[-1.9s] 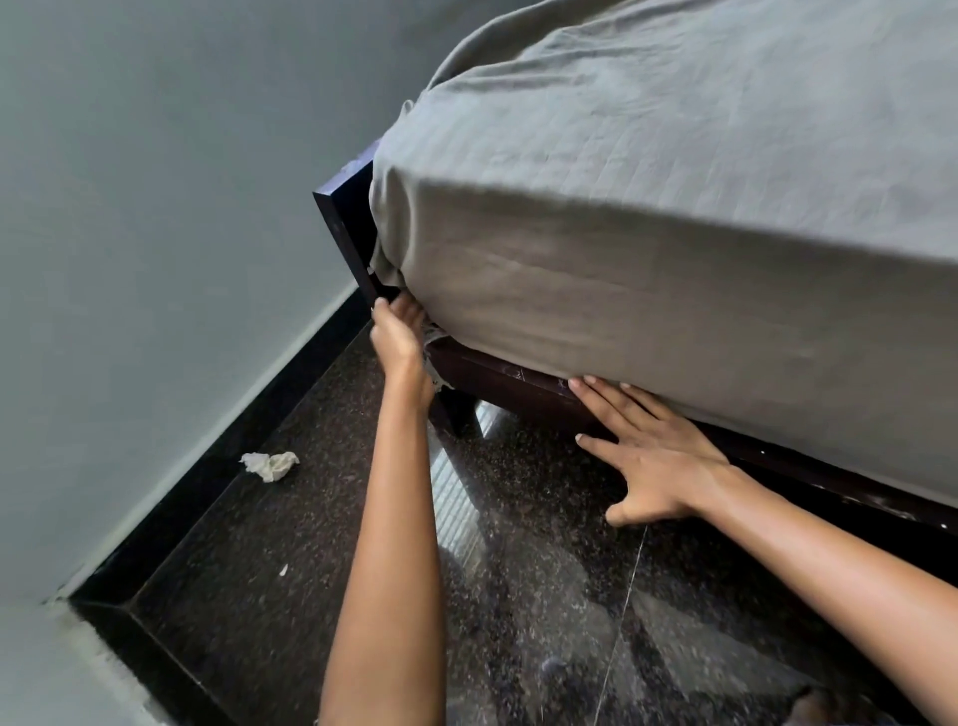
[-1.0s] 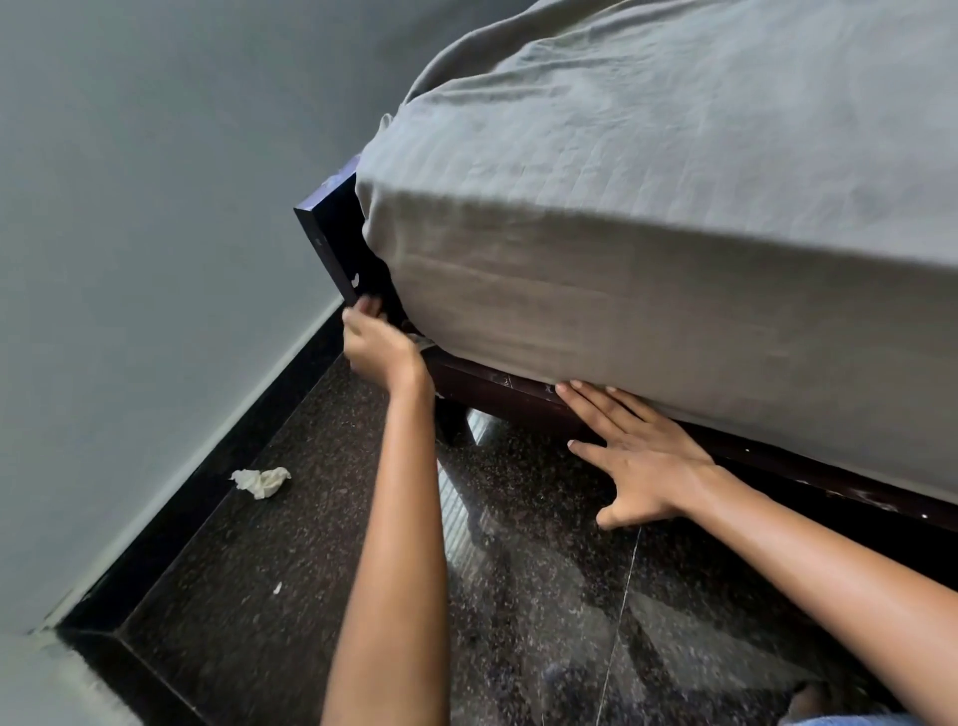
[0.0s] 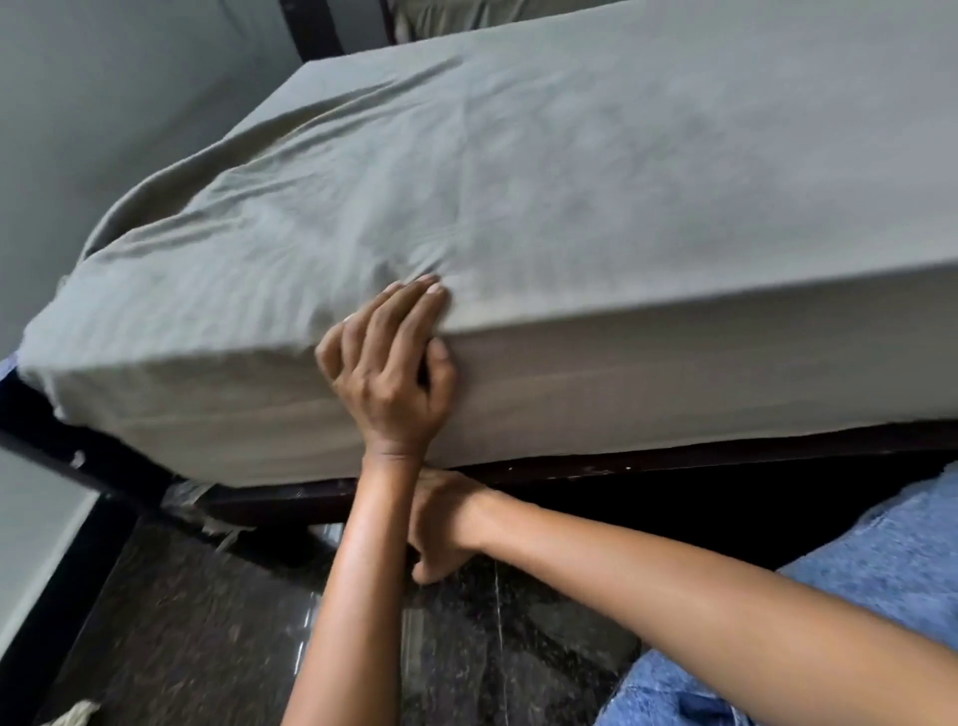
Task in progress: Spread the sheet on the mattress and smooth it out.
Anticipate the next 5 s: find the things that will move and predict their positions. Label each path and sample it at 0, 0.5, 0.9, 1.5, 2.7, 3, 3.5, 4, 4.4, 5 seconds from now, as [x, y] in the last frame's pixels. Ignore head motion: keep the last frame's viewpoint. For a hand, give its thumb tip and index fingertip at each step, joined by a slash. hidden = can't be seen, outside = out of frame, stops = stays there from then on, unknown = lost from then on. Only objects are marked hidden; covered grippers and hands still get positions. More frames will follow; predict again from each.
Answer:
light grey bed sheet: [569, 225] [569, 225] [569, 225] [569, 225] [569, 225] [569, 225] [569, 225] [569, 225] [569, 225] [444, 139]
left hand: [430, 319]/[442, 283] [637, 205]/[639, 227] [780, 175]/[763, 151] [761, 204]/[735, 179] outside outside outside outside [279, 41]/[329, 55] [262, 200]/[299, 192]
right hand: [411, 565]/[383, 513] [693, 243]/[676, 267] [760, 215]/[742, 179] [772, 238]/[755, 193] outside outside outside outside [287, 71]/[358, 99] [233, 213]/[299, 189]

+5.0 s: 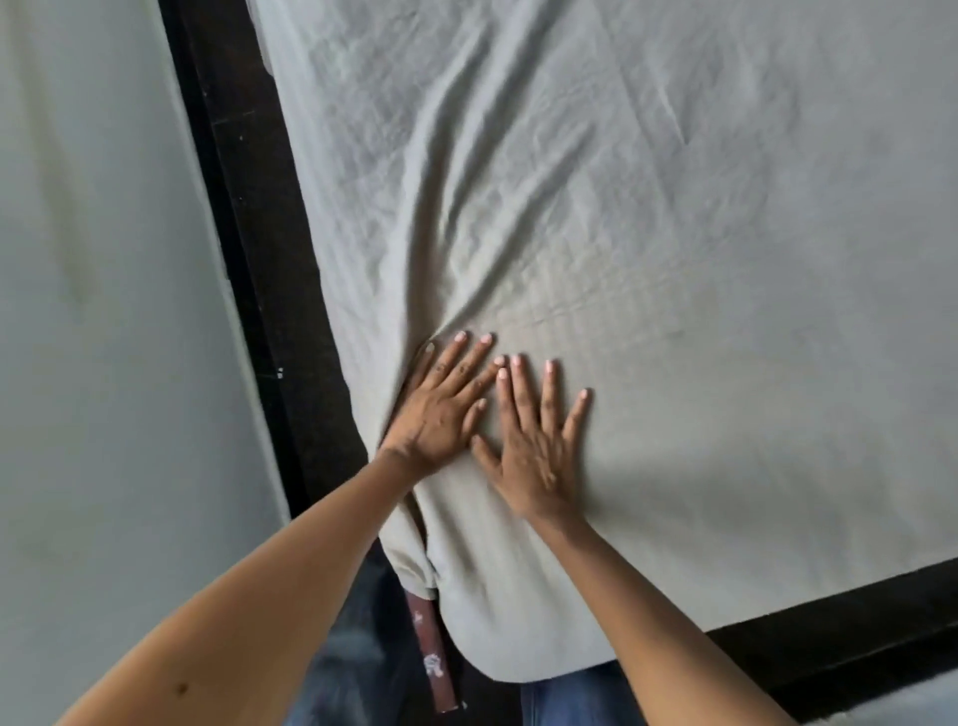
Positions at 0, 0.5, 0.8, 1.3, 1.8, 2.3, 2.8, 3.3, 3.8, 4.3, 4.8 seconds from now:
light grey bed sheet: [659, 284] [622, 291] [613, 300] [609, 297] [577, 260] [561, 208] [565, 154] [514, 124] [481, 112] [511, 226] [568, 329]
left hand: [481, 400]/[495, 359] [337, 357]/[329, 321] [308, 393]/[319, 392] [299, 330]/[317, 339] [280, 252]/[291, 243] [267, 137]/[274, 132] [274, 40]/[271, 43] outside [255, 23]/[255, 16] [321, 340]/[349, 342] [373, 506]/[388, 495]
right hand: [475, 438]/[508, 370] [428, 444]/[462, 390] [382, 450]/[405, 388] [391, 441]/[411, 381] [350, 334]/[374, 278] [330, 245]/[356, 193] [312, 206]/[334, 152] [292, 165]/[311, 111] [292, 162]/[298, 106] [372, 296]/[361, 299] [380, 565]/[398, 518]

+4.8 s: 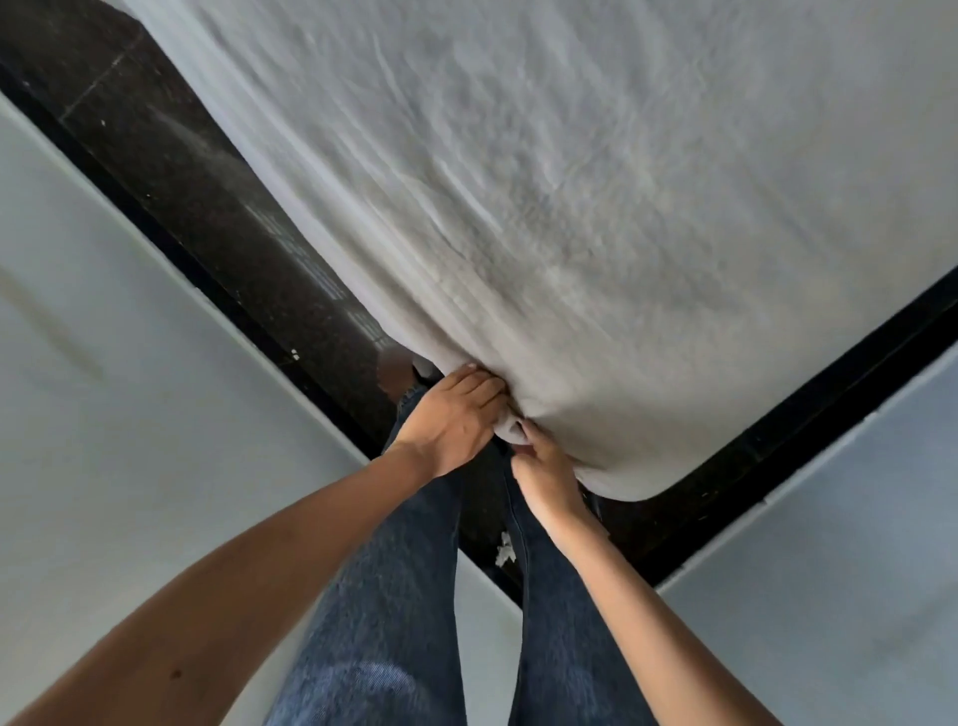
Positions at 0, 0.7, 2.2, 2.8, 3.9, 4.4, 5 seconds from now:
light grey bed sheet: [599, 187] [600, 204] [516, 147] [517, 120] [479, 34] [466, 17] outside
left hand: [488, 423]/[489, 410] [476, 360]/[466, 365] [380, 305]/[409, 297] [356, 261]/[367, 226] [284, 188]/[313, 188] [261, 147]/[278, 167] [190, 64]/[245, 81]
right hand: [518, 465]/[508, 423] [503, 445]/[493, 424] [388, 313]/[380, 302] [383, 302]/[390, 300] [340, 231]/[331, 210] [310, 243]/[302, 221] [258, 160]/[241, 109]

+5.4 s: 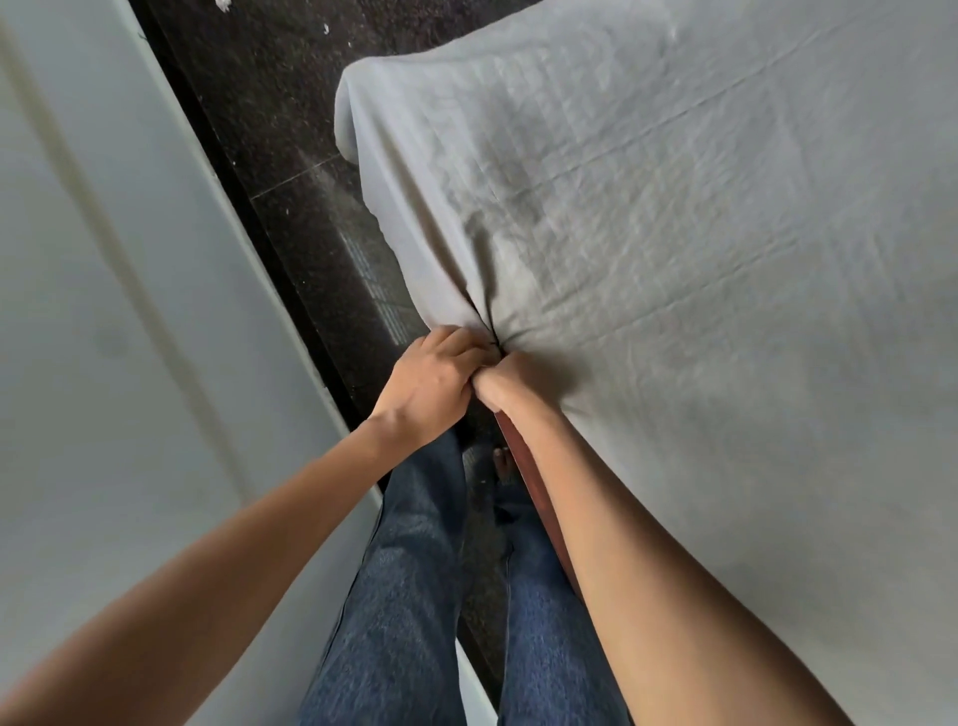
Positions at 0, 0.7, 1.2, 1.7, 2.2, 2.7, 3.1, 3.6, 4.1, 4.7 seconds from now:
light grey bed sheet: [711, 322] [691, 305] [682, 274] [663, 259] [676, 238] [678, 221] [686, 207] [690, 176] [679, 162] [706, 235]
left hand: [463, 374]/[494, 361] [451, 274]/[488, 280] [423, 338]/[454, 318] [394, 215]/[385, 219] [385, 207]/[375, 178] [340, 89]/[340, 62] [384, 142]/[379, 137] [380, 70]/[375, 36] [399, 45]/[426, 37] [391, 120]/[396, 128]
right hand: [484, 377]/[486, 385] [476, 353]/[470, 314] [454, 301]/[466, 294] [463, 321]/[456, 309] [442, 269]/[427, 246] [417, 252]/[430, 222] [414, 267]/[417, 218] [456, 197]/[437, 190] [391, 189]/[412, 175] [391, 172]/[401, 194]

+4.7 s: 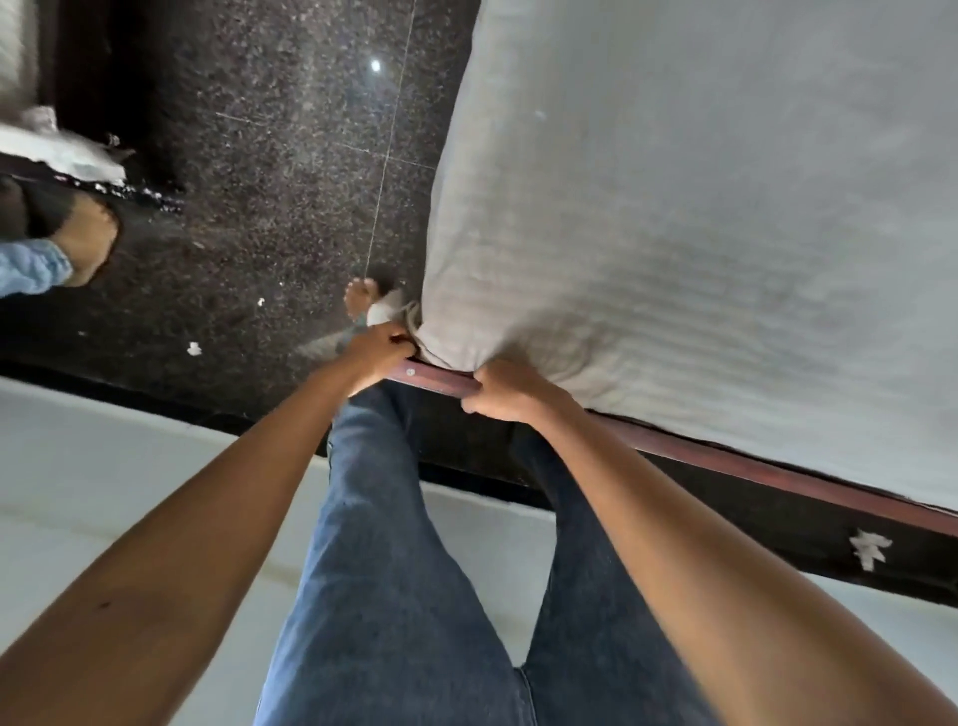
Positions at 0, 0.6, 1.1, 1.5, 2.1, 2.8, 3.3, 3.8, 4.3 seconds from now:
light grey bed sheet: [711, 210] [658, 192] [696, 219] [662, 234] [627, 110] [722, 115] outside outside outside
left hand: [411, 352]/[412, 345] [373, 311]/[363, 305] [357, 317]/[359, 279] [312, 301]/[325, 292] [390, 170]/[412, 177] [458, 43]/[464, 55] outside outside outside
right hand: [466, 402]/[485, 406] [424, 349]/[473, 375] [426, 383]/[472, 371] [351, 364]/[375, 344] [398, 256]/[388, 244] [423, 202]/[414, 179] [451, 112]/[445, 86] outside outside

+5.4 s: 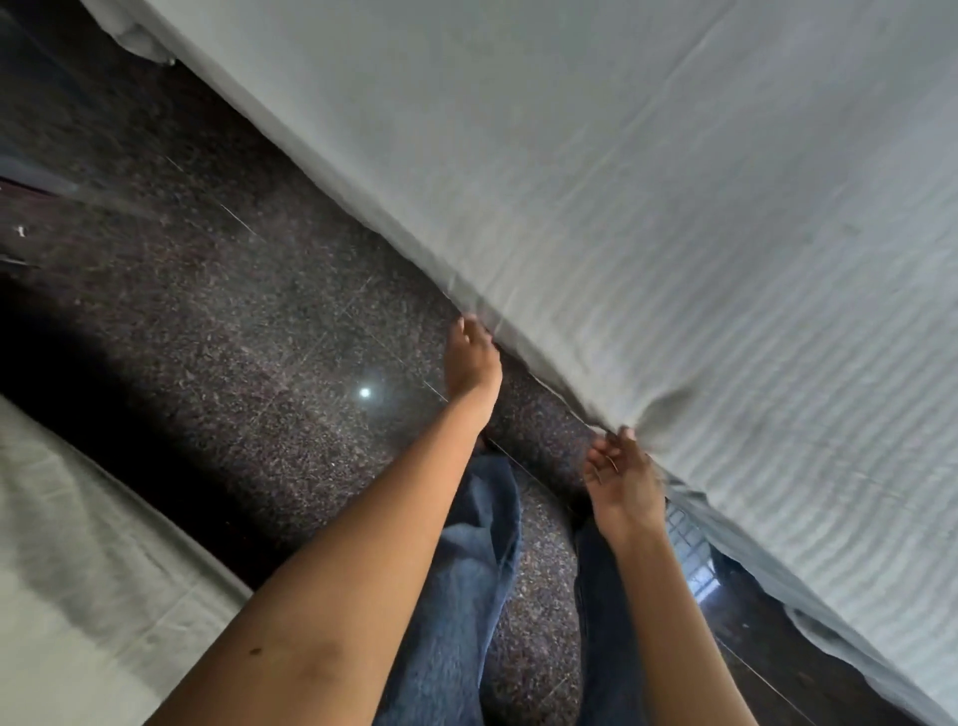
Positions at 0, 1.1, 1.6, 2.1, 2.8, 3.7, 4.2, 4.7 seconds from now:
light grey bed sheet: [659, 225] [546, 58] [493, 15] outside outside outside stops
left hand: [468, 310]/[477, 323] [271, 129]/[286, 145] [198, 87]/[213, 100] [184, 78]/[194, 94] outside outside outside outside
right hand: [617, 427]/[615, 436] [374, 247]/[352, 254] [346, 192]/[325, 197] [191, 33]/[160, 31] outside outside outside [141, 15]/outside

